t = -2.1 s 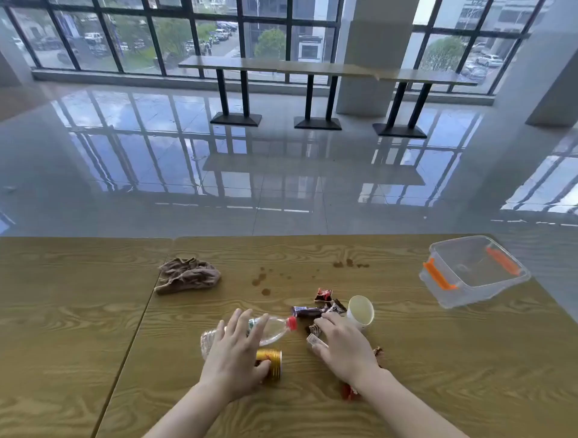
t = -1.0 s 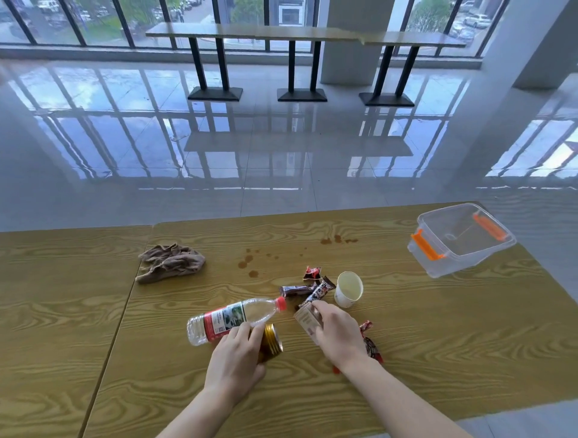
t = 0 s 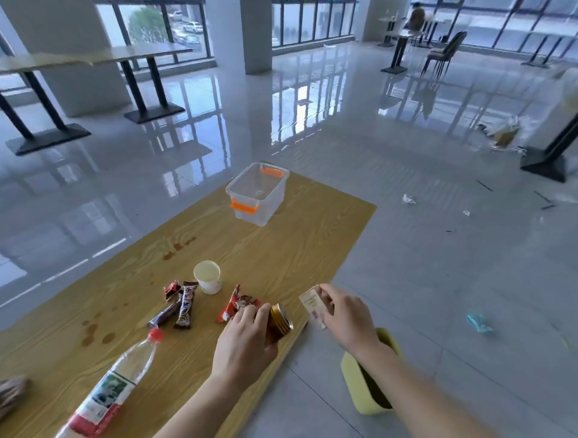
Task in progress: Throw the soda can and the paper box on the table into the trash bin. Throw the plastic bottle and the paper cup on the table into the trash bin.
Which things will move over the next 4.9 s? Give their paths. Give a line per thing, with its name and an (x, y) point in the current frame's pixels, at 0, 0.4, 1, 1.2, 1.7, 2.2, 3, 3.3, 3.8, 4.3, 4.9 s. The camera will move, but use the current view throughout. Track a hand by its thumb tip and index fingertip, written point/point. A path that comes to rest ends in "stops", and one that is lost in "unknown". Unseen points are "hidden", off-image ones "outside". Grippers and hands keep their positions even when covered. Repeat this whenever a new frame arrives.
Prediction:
gold soda can: (275, 323) (359, 318) (375, 354) (369, 357) (362, 371) stops
small paper box: (314, 305) (394, 309) (405, 376) (392, 383) (376, 383) (377, 393) stops
left hand: (276, 350)/(269, 311) (374, 328)/(365, 299) (396, 347)/(384, 339) (388, 348)/(375, 338) (373, 363)/(368, 349) (381, 345)/(378, 335) (393, 305)/(380, 286) (354, 302)/(339, 279) (225, 328)/(203, 307) (145, 355)/(121, 333) (132, 368)/(118, 346)
right hand: (320, 308)/(319, 294) (407, 305)/(406, 288) (414, 365)/(412, 355) (401, 368)/(402, 360) (388, 375)/(388, 369) (395, 356)/(395, 350) (400, 305)/(399, 291) (365, 283)/(361, 261) (253, 285)/(247, 263) (205, 280)/(203, 259) (204, 283)/(195, 260)

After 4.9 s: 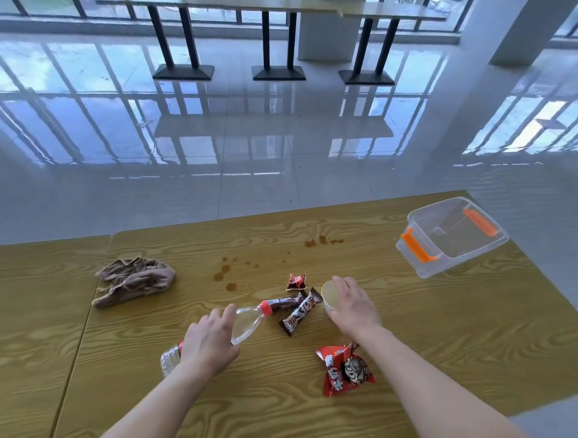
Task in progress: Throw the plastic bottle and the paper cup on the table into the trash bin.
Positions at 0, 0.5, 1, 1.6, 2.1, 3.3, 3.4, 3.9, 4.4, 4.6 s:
plastic bottle with red cap: (217, 336) (265, 312) (366, 345) outside outside outside stops
white paper cup: (331, 296) (356, 304) (465, 392) outside outside hidden hidden hidden outside outside
left hand: (232, 340)/(233, 308) (279, 326)/(279, 287) (386, 379)/(391, 326) outside outside outside outside outside outside outside
right hand: (329, 307)/(334, 276) (349, 316)/(365, 281) (450, 399)/(493, 366) outside outside outside outside outside outside outside

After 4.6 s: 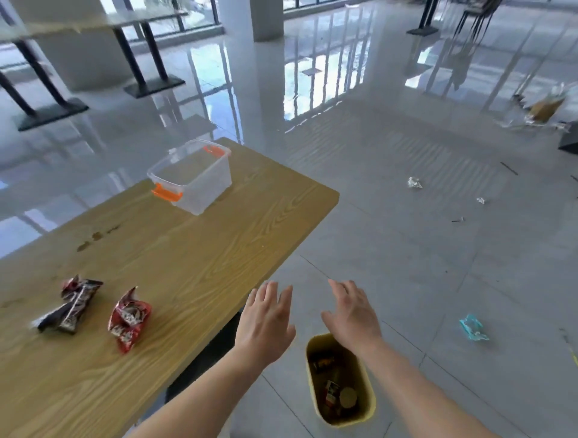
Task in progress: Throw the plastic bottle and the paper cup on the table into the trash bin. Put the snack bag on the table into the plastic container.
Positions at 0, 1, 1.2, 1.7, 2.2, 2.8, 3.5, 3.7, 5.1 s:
clear plastic container with orange latches: (191, 176) (191, 176) (191, 176) (192, 173) (158, 176) outside outside outside outside
left hand: (296, 319)/(290, 280) (97, 274)/(86, 249) (127, 232)/(114, 216) (173, 175)/(155, 176) (136, 191)/(119, 180) outside outside outside outside
right hand: (323, 309)/(331, 277) (161, 232)/(177, 213) (174, 199)/(191, 188) (222, 156)/(226, 147) (199, 156)/(193, 155) (40, 229)/(33, 230) outside outside (117, 326)/(108, 312)

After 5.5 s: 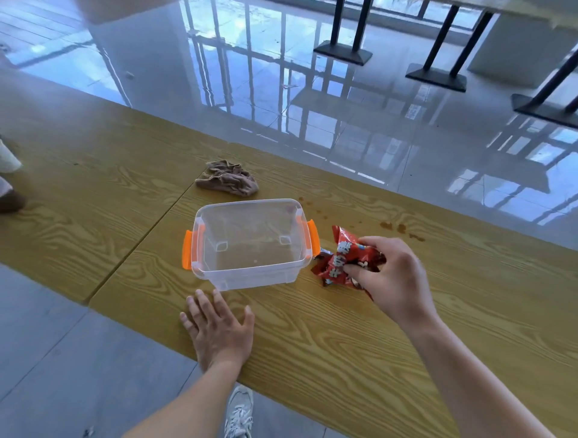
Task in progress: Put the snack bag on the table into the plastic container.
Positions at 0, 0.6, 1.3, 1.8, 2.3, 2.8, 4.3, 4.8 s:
red snack bag: (348, 260) (261, 237) (265, 250) stops
brown snack bar with white lettering: (352, 273) (352, 273) (352, 273) (341, 279) (349, 233) (248, 245) (246, 268) (246, 268)
silver and purple snack bar: (322, 257) (322, 257) (322, 257) (322, 257) (322, 257) hidden (339, 245) (260, 231)
right hand: (345, 270)/(355, 242) (264, 238)/(268, 218) (331, 236)/(332, 224) (356, 284)/(351, 275) (355, 248)/(355, 235) (262, 243)/(266, 244) (349, 258)/(344, 255) (279, 235)/(268, 235)

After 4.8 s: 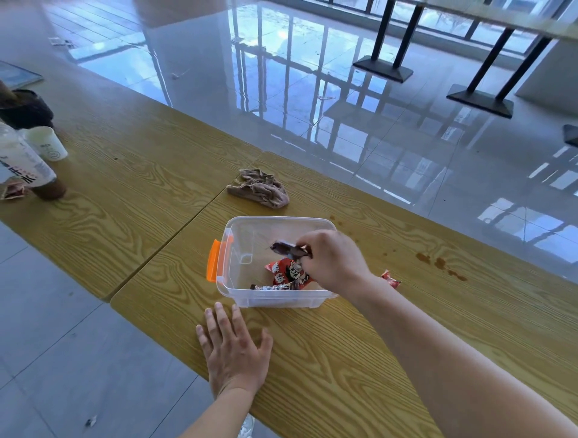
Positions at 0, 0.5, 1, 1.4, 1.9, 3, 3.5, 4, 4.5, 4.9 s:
clear plastic container with orange latches: (278, 261) (278, 261) (278, 261) (278, 261) (278, 261) (281, 261) (280, 260) (290, 260) (351, 268) (444, 295)
silver and purple snack bar: (291, 249) (259, 272) stops
small red and black snack packet: (390, 280) (390, 280) (390, 280) (382, 285) (325, 238) (308, 247) stops
left hand: (264, 331)/(234, 312) (265, 332)/(233, 312) (264, 331)/(233, 312) (265, 331)/(234, 312) (264, 331)/(234, 313) (204, 250)/(205, 245) (231, 250)/(215, 232) (242, 252)/(235, 231) (305, 248)/(302, 225) (406, 266)/(402, 239)
right hand: (311, 257)/(299, 256) (288, 251)/(283, 241) (375, 281)/(376, 261) (382, 288)/(377, 285) (322, 242)/(313, 233) (332, 245)/(335, 240) (327, 255)/(337, 241) (342, 255)/(346, 255) (413, 273)/(415, 283) (528, 320)/(530, 331)

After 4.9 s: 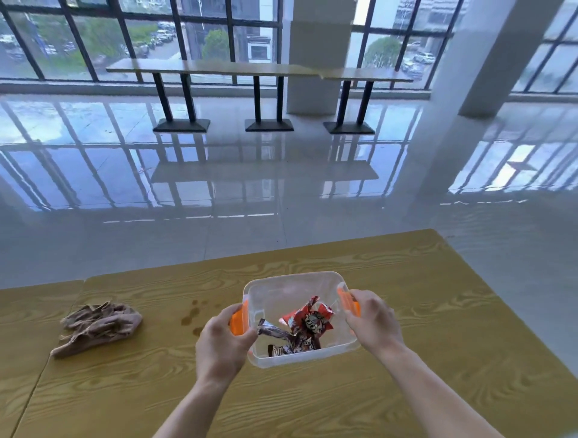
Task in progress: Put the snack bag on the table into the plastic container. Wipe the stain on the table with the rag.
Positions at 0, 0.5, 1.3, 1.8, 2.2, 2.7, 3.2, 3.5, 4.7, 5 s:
clear plastic container with orange latches: (299, 319) (367, 280) (398, 254) (397, 257) (401, 252) stops
brown rag: (99, 327) (99, 327) (99, 327) (99, 327) (99, 327) (99, 327) (99, 327) (99, 327) (136, 355) (224, 366)
left hand: (259, 325)/(246, 304) (353, 272)/(340, 259) (394, 238)/(380, 229) (392, 236)/(375, 232) (395, 234)/(379, 215) (364, 251)/(346, 226) (260, 304)/(232, 280) (182, 345)/(150, 324) (98, 412)/(81, 395) (130, 399)/(117, 382)
right hand: (343, 304)/(349, 309) (416, 251)/(421, 267) (444, 224)/(448, 236) (442, 233)/(446, 233) (435, 232)/(434, 223) (390, 239)/(388, 226) (290, 278)/(285, 255) (222, 313)/(219, 290) (119, 365)/(122, 356) (220, 380)/(221, 370)

